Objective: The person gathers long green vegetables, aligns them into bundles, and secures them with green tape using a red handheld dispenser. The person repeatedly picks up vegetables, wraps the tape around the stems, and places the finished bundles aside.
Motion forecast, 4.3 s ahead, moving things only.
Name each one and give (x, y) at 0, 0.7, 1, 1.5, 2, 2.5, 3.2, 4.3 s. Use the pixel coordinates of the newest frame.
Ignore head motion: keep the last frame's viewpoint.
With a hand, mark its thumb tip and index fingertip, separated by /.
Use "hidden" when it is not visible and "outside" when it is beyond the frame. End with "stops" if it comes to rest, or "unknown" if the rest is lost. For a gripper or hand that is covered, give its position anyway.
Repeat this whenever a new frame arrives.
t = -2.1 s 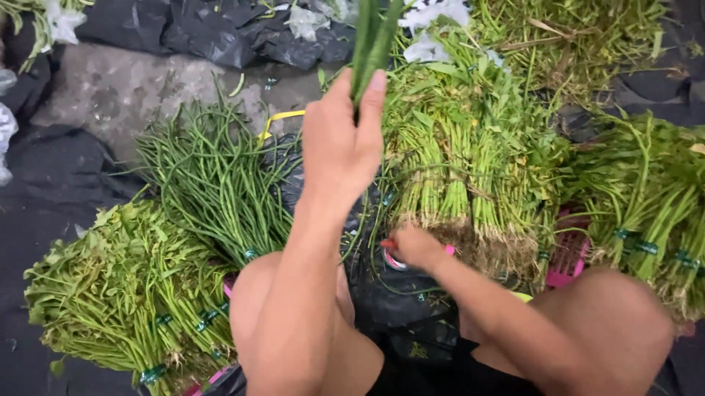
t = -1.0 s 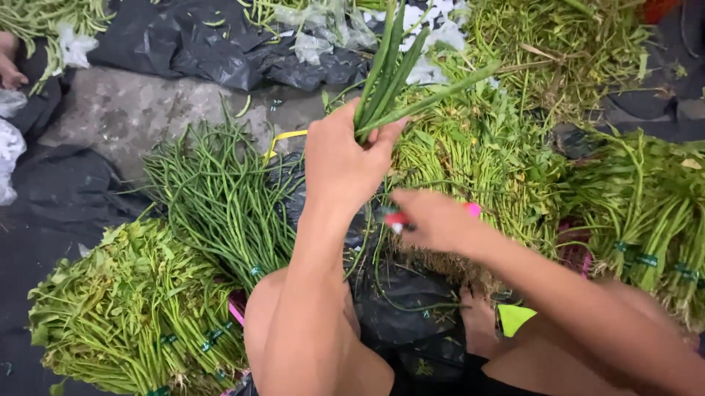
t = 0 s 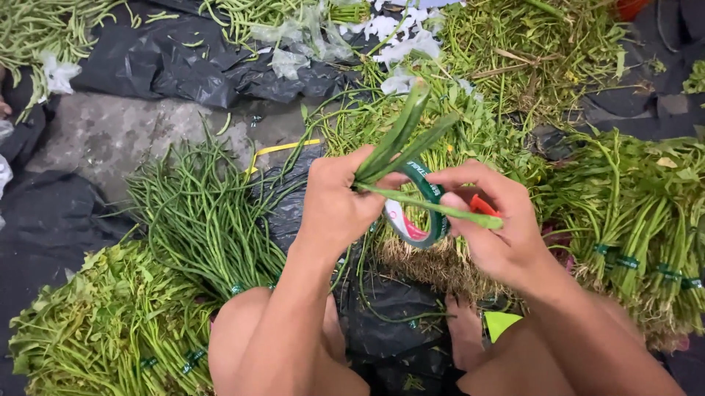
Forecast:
roll of green printed tape: (415, 205) (408, 211) (406, 217) (403, 211) (401, 214) (406, 205) (405, 226) (416, 219)
red utility knife: (483, 208) (479, 198) (472, 197) (478, 195) (462, 199) (463, 205) (478, 206) (513, 212)
left hand: (403, 174)/(392, 190) (390, 190)/(401, 180) (385, 197)/(401, 186) (391, 186)/(391, 173) (383, 195)/(392, 178) (390, 178)/(389, 182) (402, 187)/(397, 192) (399, 183)/(406, 185)
right hand: (443, 205)/(429, 179) (443, 198)/(434, 187) (439, 193)/(437, 193) (436, 197)/(431, 190) (431, 202)/(430, 198) (428, 208)/(432, 203) (443, 193)/(433, 201) (473, 187)/(469, 193)

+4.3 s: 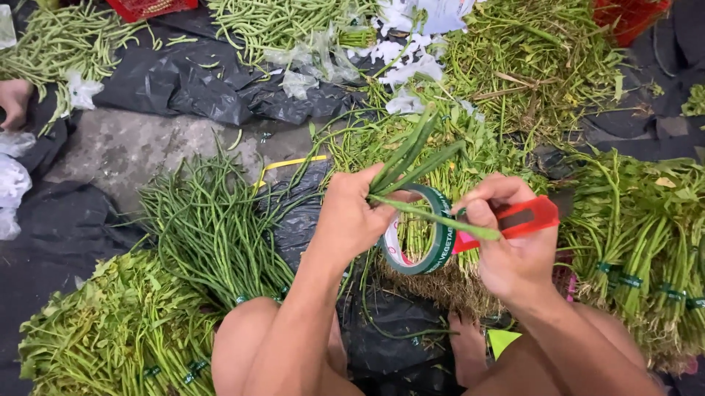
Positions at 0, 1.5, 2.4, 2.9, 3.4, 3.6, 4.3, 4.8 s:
bunch of long green beans: (383, 187) (412, 198) (441, 207) (446, 204) (436, 184) (422, 177) (428, 204) (419, 202)
roll of green printed tape: (416, 229) (467, 217) (453, 239) (462, 238) (458, 230) (446, 220) (442, 250) (425, 249)
red utility knife: (508, 223) (529, 201) (490, 208) (515, 194) (499, 185) (482, 195) (469, 236) (474, 244)
left hand: (401, 195)/(407, 197) (439, 223)/(412, 207) (445, 217)/(435, 221) (444, 225)/(435, 219) (413, 195)/(433, 183) (397, 185)/(415, 174) (414, 232)/(430, 213) (407, 214)/(401, 220)
right hand: (470, 200)/(466, 204) (476, 191)/(481, 175) (448, 198)/(444, 200) (472, 177)/(472, 199) (461, 175)/(462, 201) (449, 190)/(451, 200) (440, 225)/(435, 217) (443, 223)/(436, 226)

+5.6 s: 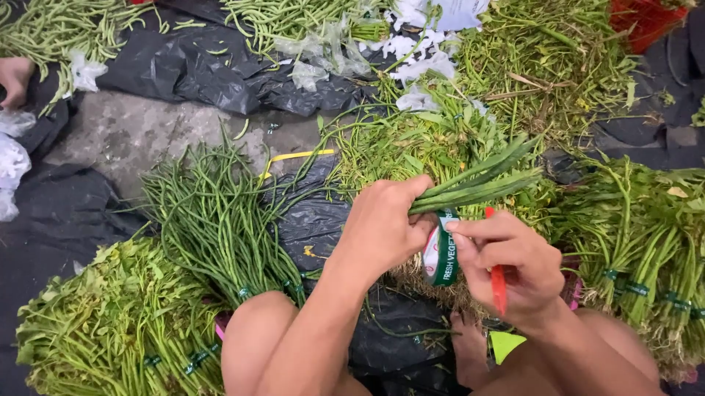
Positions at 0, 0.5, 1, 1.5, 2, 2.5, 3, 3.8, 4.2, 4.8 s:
bunch of long green beans: (438, 198) (436, 192) (434, 222) (450, 231) (462, 242) (470, 236) (445, 227) (469, 264) (495, 260) (461, 224)
roll of green printed tape: (442, 250) (442, 241) (437, 245) (445, 250) (459, 263) (471, 264) (440, 261) (469, 215) (497, 199) (514, 221)
red utility knife: (496, 270) (517, 289) (483, 247) (492, 233) (506, 215) (577, 198) (472, 254) (529, 210) (558, 196) (594, 254)
left hand: (423, 220)/(426, 208) (426, 214)/(424, 203) (415, 241)/(424, 222) (444, 258)/(436, 233) (461, 263)/(461, 232) (468, 250)/(461, 226) (441, 246)/(435, 235) (454, 275)/(451, 249) (481, 271)/(493, 248) (462, 230)/(449, 212)
right hand: (459, 245)/(477, 257) (491, 296)/(479, 275) (456, 231)/(460, 211) (466, 227)/(476, 181) (475, 234)/(464, 175) (579, 161)/(571, 152) (466, 193)/(433, 208) (492, 225)/(491, 201) (521, 185)/(522, 167) (525, 273)/(552, 184)

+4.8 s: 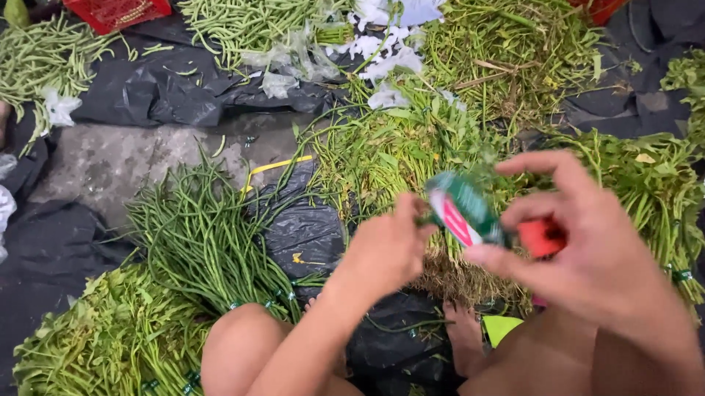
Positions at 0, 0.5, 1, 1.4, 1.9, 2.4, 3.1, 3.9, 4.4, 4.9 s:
bunch of long green beans: (424, 220) (368, 185) (360, 185) (374, 191) (384, 203) (371, 213) (366, 213) (311, 185) (293, 176) (297, 177)
roll of green printed tape: (465, 212) (426, 226) (394, 224) (390, 223) (394, 228) (394, 183) (396, 175) (371, 274) (386, 302) hidden
red utility knife: (540, 236) (460, 254) (441, 238) (440, 247) (428, 272) (427, 283) (418, 289) (398, 316) (401, 351) (382, 327)
left hand: (426, 226)/(411, 209) (362, 201)/(372, 182) (352, 185)/(363, 191) (372, 190)/(383, 196) (391, 202)/(397, 202) (382, 218)/(386, 218) (381, 217)/(380, 218) (300, 181)/(317, 182) (298, 180)/(299, 167) (303, 194)/(284, 160)
right hand: (480, 262)/(495, 173) (437, 260)/(436, 245) (415, 257)/(418, 223) (425, 212)/(418, 204) (421, 218)/(413, 226) (408, 227)/(408, 242) (397, 233)/(409, 249) (377, 290)/(388, 292) (405, 335)/(399, 333) (376, 299)/(382, 296)

